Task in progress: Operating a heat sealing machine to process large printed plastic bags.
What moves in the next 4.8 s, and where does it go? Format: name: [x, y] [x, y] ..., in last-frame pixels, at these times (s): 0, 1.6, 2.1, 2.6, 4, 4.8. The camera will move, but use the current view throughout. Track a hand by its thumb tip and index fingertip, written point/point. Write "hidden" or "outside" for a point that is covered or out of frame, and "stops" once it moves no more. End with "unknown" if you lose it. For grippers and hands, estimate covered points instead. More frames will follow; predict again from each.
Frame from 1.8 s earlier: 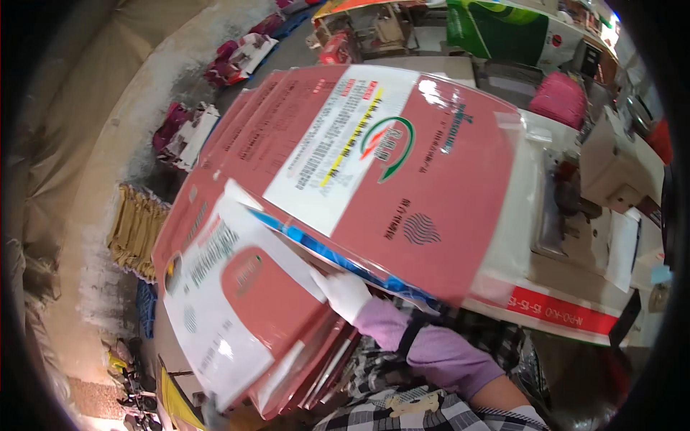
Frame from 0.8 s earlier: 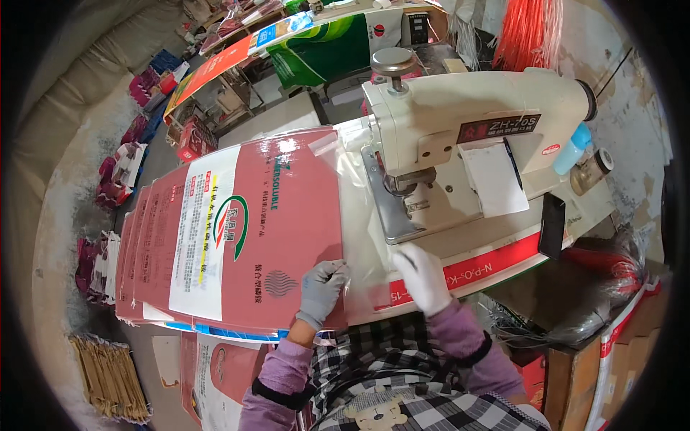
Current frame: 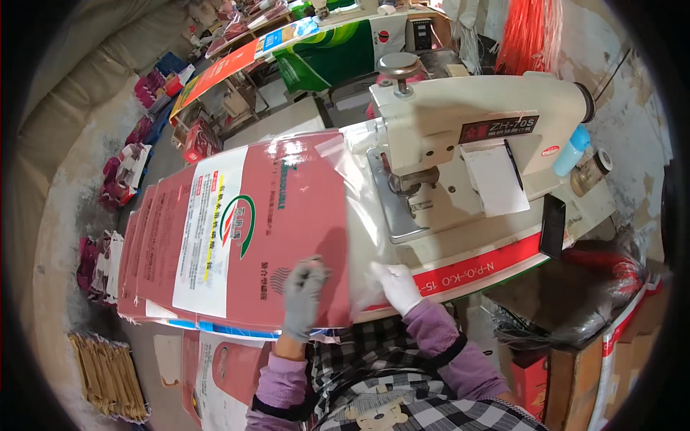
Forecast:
pink and white printed plastic bag: [248, 232] [231, 231] [224, 264] [227, 262] [266, 236] [299, 228]
left hand: [320, 268]/[324, 262] [318, 300]/[312, 291] [241, 401]/[240, 391] [218, 378]/[211, 380] [350, 183]/[360, 175] [391, 272]/[397, 253]
right hand: [370, 267]/[367, 279] [330, 294]/[319, 302] [327, 243]/[337, 219] [355, 242]/[346, 238] [449, 341]/[451, 326] [427, 320]/[424, 299]

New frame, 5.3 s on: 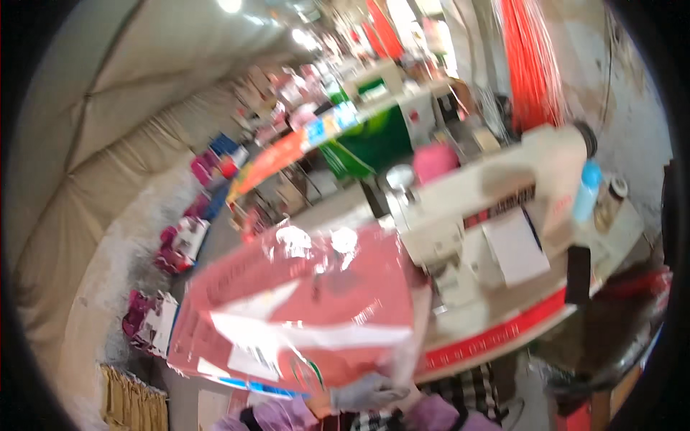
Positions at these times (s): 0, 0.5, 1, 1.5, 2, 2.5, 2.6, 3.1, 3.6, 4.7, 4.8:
pink and white printed plastic bag: [307, 312] [312, 322] [370, 332] [357, 314] [359, 307] [365, 304] [351, 305] [348, 295] [312, 304] outside outside
left hand: [392, 393]/[386, 397] [439, 372]/[443, 363] [401, 423]/[400, 418] [420, 395]/[416, 387] [390, 371]/[395, 363] [316, 265]/[328, 227] [271, 258]/[276, 238] [278, 240]/[283, 223] [296, 376]/[300, 368] unknown
right hand: [399, 354]/[391, 350] [419, 390]/[411, 385] [414, 364]/[430, 333] [410, 313]/[413, 314] [424, 357]/[432, 326] [425, 335]/[431, 306] [414, 347]/[410, 320] [417, 351]/[422, 349] [407, 371]/[405, 361] [307, 419]/[287, 410] [316, 413]/[301, 404]

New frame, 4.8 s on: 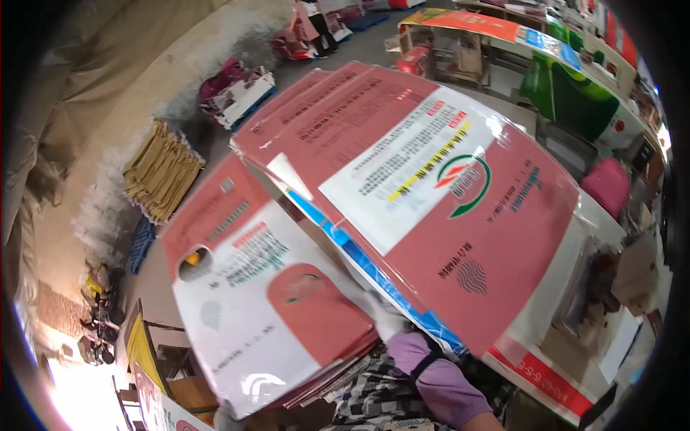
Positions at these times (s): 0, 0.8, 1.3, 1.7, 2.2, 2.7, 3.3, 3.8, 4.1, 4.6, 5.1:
pink and white printed plastic bag: [262, 293] [338, 318] stops
pink and white printed plastic bag: [423, 181] [472, 180] [505, 190] [507, 219] [507, 201] [456, 217] [454, 210] [403, 202] [503, 246] [549, 329] [563, 229]
left hand: [215, 403]/[225, 397] [497, 320]/[499, 311] [504, 292]/[501, 289] [500, 293]/[500, 293] [488, 301]/[480, 302] [327, 352]/[341, 345] [350, 327]/[351, 316] [264, 157]/[274, 145] [553, 194]/[556, 191] [557, 259]/[562, 259] [527, 253]/[535, 244]
right hand: [366, 308]/[363, 288] [510, 346]/[506, 338] [524, 297]/[514, 311] [517, 327]/[531, 316] [482, 330]/[480, 315] [513, 278]/[517, 275] [536, 292]/[540, 281] [482, 316]/[477, 297] [504, 377]/[518, 364] [480, 424]/[487, 413] [548, 333]/[561, 318]

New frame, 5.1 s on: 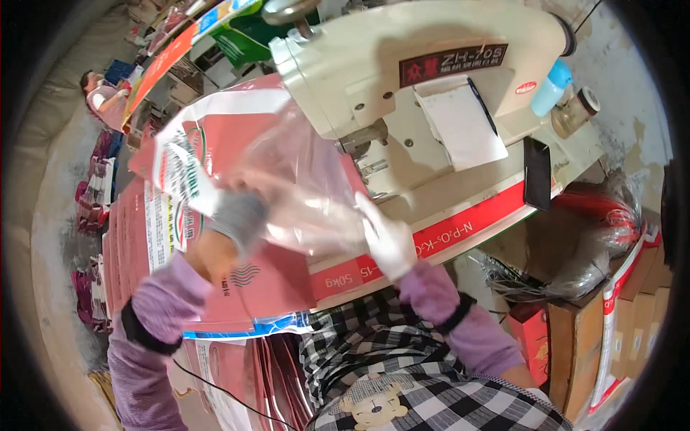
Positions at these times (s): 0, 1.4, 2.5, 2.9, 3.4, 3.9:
pink and white printed plastic bag: [243, 172] [263, 199] [254, 187] [168, 253] [140, 321] [212, 415]
left hand: [255, 214]/[257, 198] [371, 328]/[386, 323] [100, 242]/[97, 210] [188, 323]/[186, 307] [194, 367]/[203, 355] outside
right hand: [366, 223]/[362, 199] [358, 224]/[358, 216] [369, 271]/[363, 255] [359, 291]/[356, 274] [276, 304]/[262, 272] [258, 349]/[240, 339]

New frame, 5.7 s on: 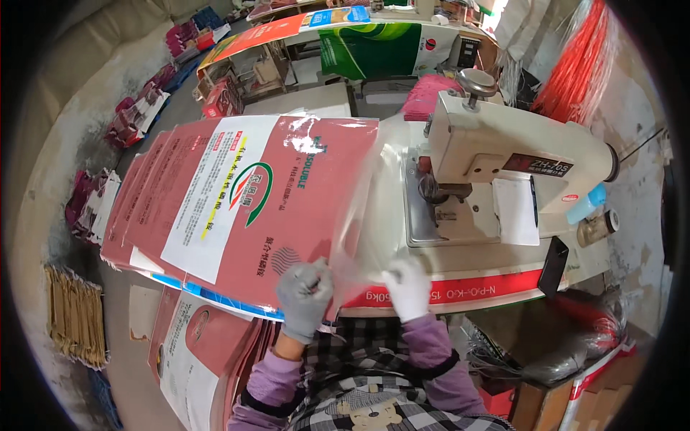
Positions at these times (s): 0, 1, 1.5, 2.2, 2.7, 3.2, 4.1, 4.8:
pink and white printed plastic bag: [248, 199] [243, 222] [231, 235] [240, 224] [350, 256] [338, 176] [329, 245] [328, 205]
left hand: [322, 270]/[323, 270] [247, 358]/[245, 337] [201, 359]/[200, 356] [237, 144]/[242, 137] [382, 193]/[390, 190] [344, 253]/[346, 242] [385, 368]/[382, 359] [389, 299]/[384, 296]
right hand: [382, 268]/[390, 270] [295, 325]/[296, 319] [362, 231]/[356, 225] [360, 318]/[353, 300] [434, 353]/[430, 340] [409, 278]/[410, 261] [395, 342]/[397, 317] [393, 244]/[404, 221]

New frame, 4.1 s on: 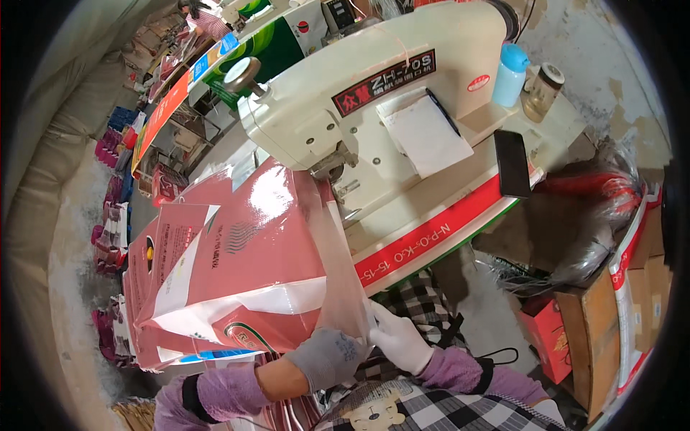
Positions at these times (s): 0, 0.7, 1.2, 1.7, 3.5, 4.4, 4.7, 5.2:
pink and white printed plastic bag: [243, 275] [226, 235] [224, 237] [240, 232] [210, 430] [206, 398] stops
folded pink printed plastic bag: [146, 269] [146, 269] [146, 269] [146, 269] [146, 269] [145, 285] [125, 287] [121, 283]
left hand: [361, 357]/[357, 348] [309, 298]/[310, 296] [328, 312]/[320, 307] [152, 254]/[128, 206] outside [268, 300]/[269, 300] [252, 292]/[254, 291] [257, 277]/[259, 277]
right hand: [365, 327]/[361, 301] [335, 232]/[333, 206] [361, 286]/[364, 242] [349, 259]/[345, 255] [260, 366]/[241, 365] [300, 297]/[299, 295] [251, 303]/[266, 299] [270, 276]/[280, 290]

